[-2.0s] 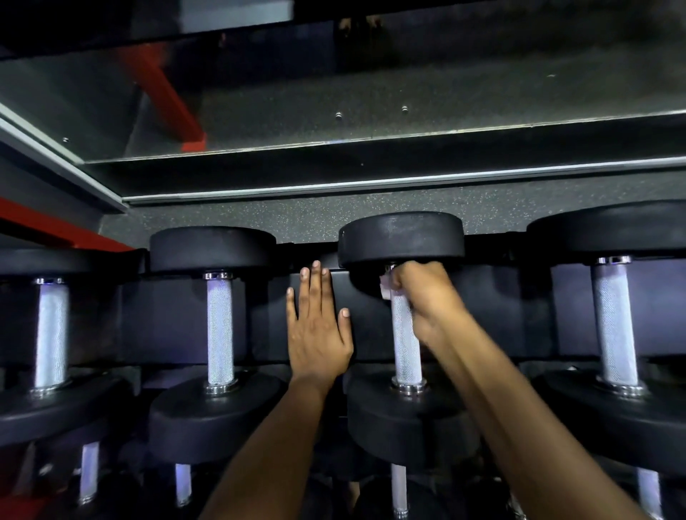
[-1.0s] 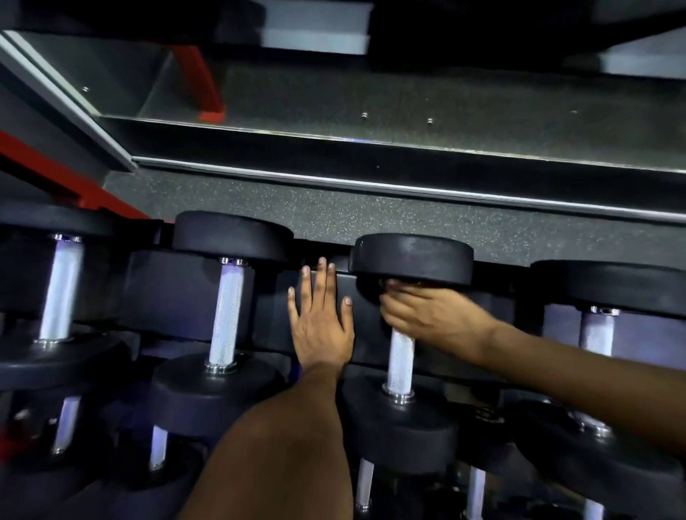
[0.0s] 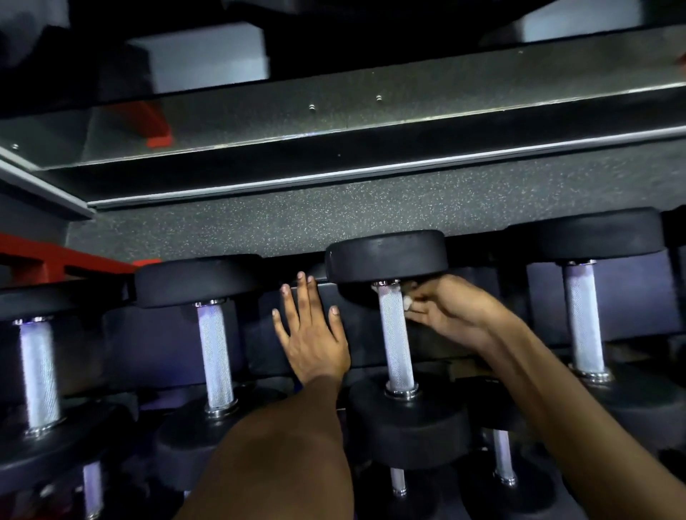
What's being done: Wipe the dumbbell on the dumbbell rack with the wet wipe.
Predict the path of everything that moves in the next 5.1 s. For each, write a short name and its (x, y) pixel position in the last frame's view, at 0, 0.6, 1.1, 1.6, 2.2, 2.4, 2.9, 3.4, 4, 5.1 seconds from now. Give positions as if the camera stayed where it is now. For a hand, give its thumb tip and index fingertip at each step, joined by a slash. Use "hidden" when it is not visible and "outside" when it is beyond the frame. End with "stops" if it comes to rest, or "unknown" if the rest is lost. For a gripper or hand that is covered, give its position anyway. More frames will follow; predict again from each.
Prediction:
white wet wipe: (407, 302) (378, 296) (406, 289) (315, 366) hidden hidden hidden hidden hidden (60, 447)
left hand: (327, 307)/(303, 280) (327, 308)/(303, 281) (329, 307)/(305, 279) (311, 372)/(338, 383) unknown
right hand: (404, 298)/(389, 284) (382, 300)/(376, 280) (394, 288)/(399, 292) (324, 383)/(307, 365) unknown

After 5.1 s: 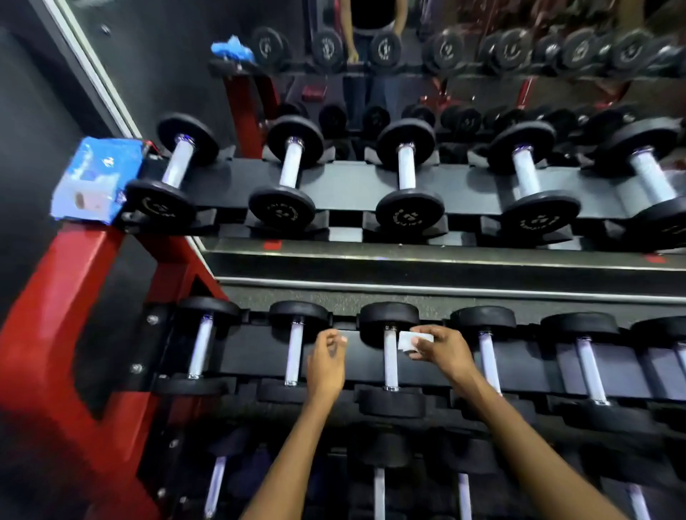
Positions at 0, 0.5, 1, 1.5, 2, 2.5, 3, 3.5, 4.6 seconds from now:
white wet wipe: (413, 341) (406, 380) (392, 382) (400, 381) (398, 383) (396, 386) (391, 380) (401, 345) (400, 347)
right hand: (417, 346)/(413, 340) (412, 380)/(403, 372) (405, 391)/(389, 386) (390, 393)/(393, 393) (370, 370)/(363, 362) (411, 389)/(399, 393) (397, 390)/(383, 378) (401, 350)/(397, 344) (395, 349)/(397, 345)

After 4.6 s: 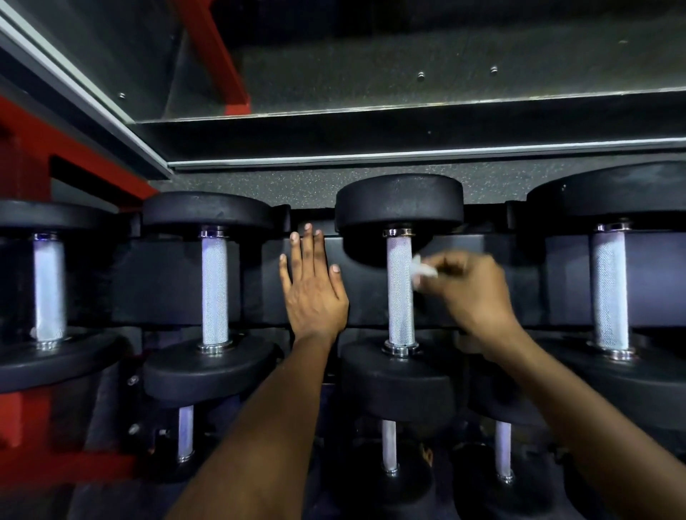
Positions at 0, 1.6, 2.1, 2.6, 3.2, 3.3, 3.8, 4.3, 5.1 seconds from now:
white wet wipe: (421, 269) (426, 297) hidden hidden hidden hidden (454, 264) hidden hidden
right hand: (411, 274)/(413, 266) (429, 295)/(412, 276) unknown

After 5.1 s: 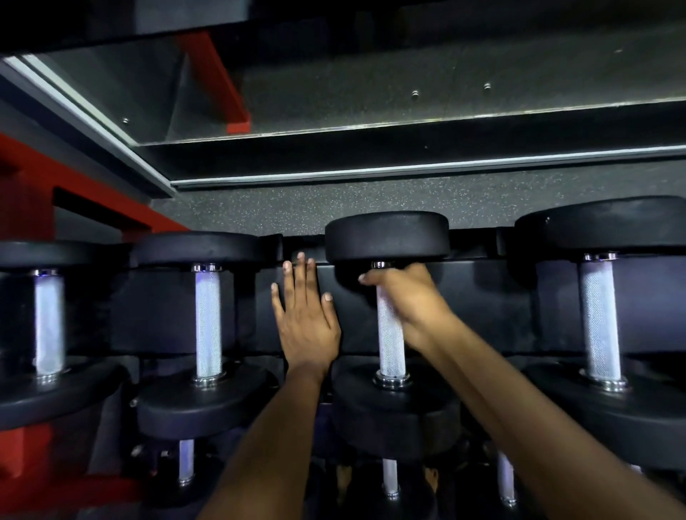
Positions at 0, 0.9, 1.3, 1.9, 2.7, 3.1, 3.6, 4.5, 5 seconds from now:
white wet wipe: hidden hidden (404, 279) (367, 283) (410, 274) (403, 286) (393, 298) (373, 322) (250, 346)
left hand: (321, 293)/(303, 262) (321, 290)/(304, 260) (321, 293)/(302, 261) (322, 294)/(303, 261) (322, 295)/(304, 263) (323, 294)/(305, 262) (323, 295)/(305, 262) (320, 330)/(312, 302) (122, 345)/(119, 320)
right hand: (350, 284)/(361, 270) (371, 289)/(378, 288) (412, 293)/(399, 275) (378, 272)/(373, 273) (392, 279)/(397, 272) (407, 282)/(396, 270) (376, 276)/(376, 261) (371, 329)/(369, 308) (249, 353)/(250, 342)

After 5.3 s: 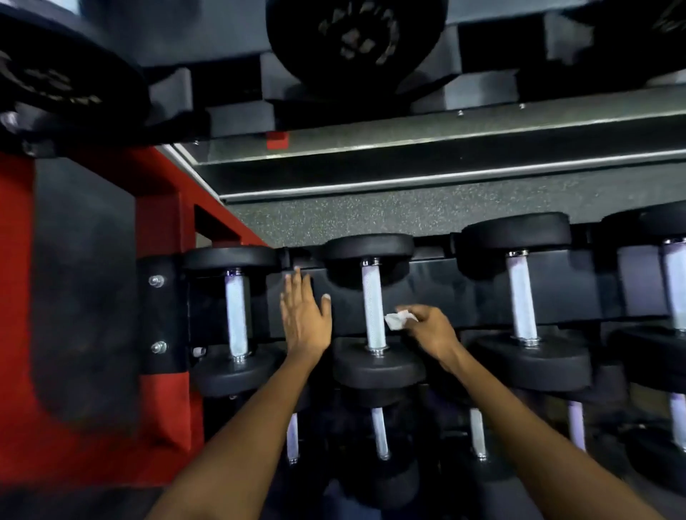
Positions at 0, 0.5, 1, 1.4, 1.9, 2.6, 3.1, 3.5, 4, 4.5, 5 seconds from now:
white wet wipe: (400, 319) (372, 337) (390, 339) (387, 334) (391, 329) (396, 322) (376, 335) (388, 336) (340, 338) (354, 289) (361, 331)
right hand: (403, 325)/(390, 315) (375, 348)/(366, 340) (380, 351)/(379, 346) (373, 346)/(382, 349) (365, 346)/(359, 348) (397, 336)/(374, 327) (380, 358)/(371, 340) (379, 355)/(377, 346) (347, 323)/(340, 315) (369, 300)/(356, 295) (374, 327)/(365, 324)

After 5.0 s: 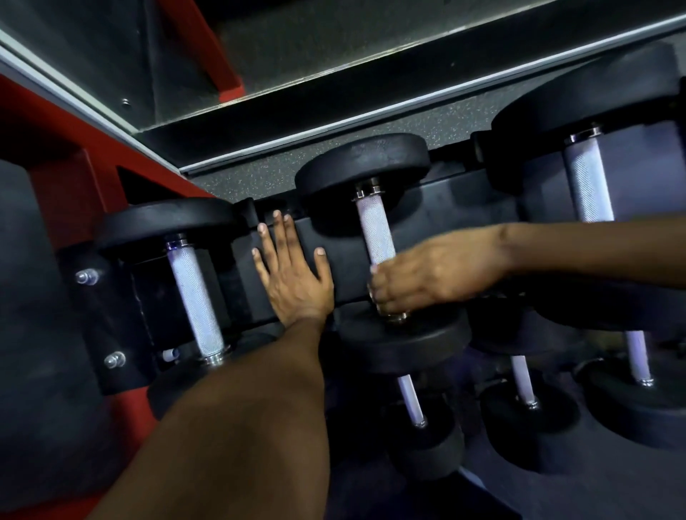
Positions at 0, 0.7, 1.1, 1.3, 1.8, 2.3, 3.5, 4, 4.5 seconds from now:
white wet wipe: (372, 292) (368, 268) (366, 255) (364, 248) (363, 259) (398, 253) (416, 276) (405, 256) (398, 228)
right hand: (390, 283)/(375, 281) (397, 253)/(403, 261) (388, 260)/(383, 264) (399, 249)/(372, 244) (402, 277)/(378, 269) (400, 266)/(390, 265) (418, 283)/(391, 278) (404, 243)/(386, 239) (411, 246)/(381, 235)

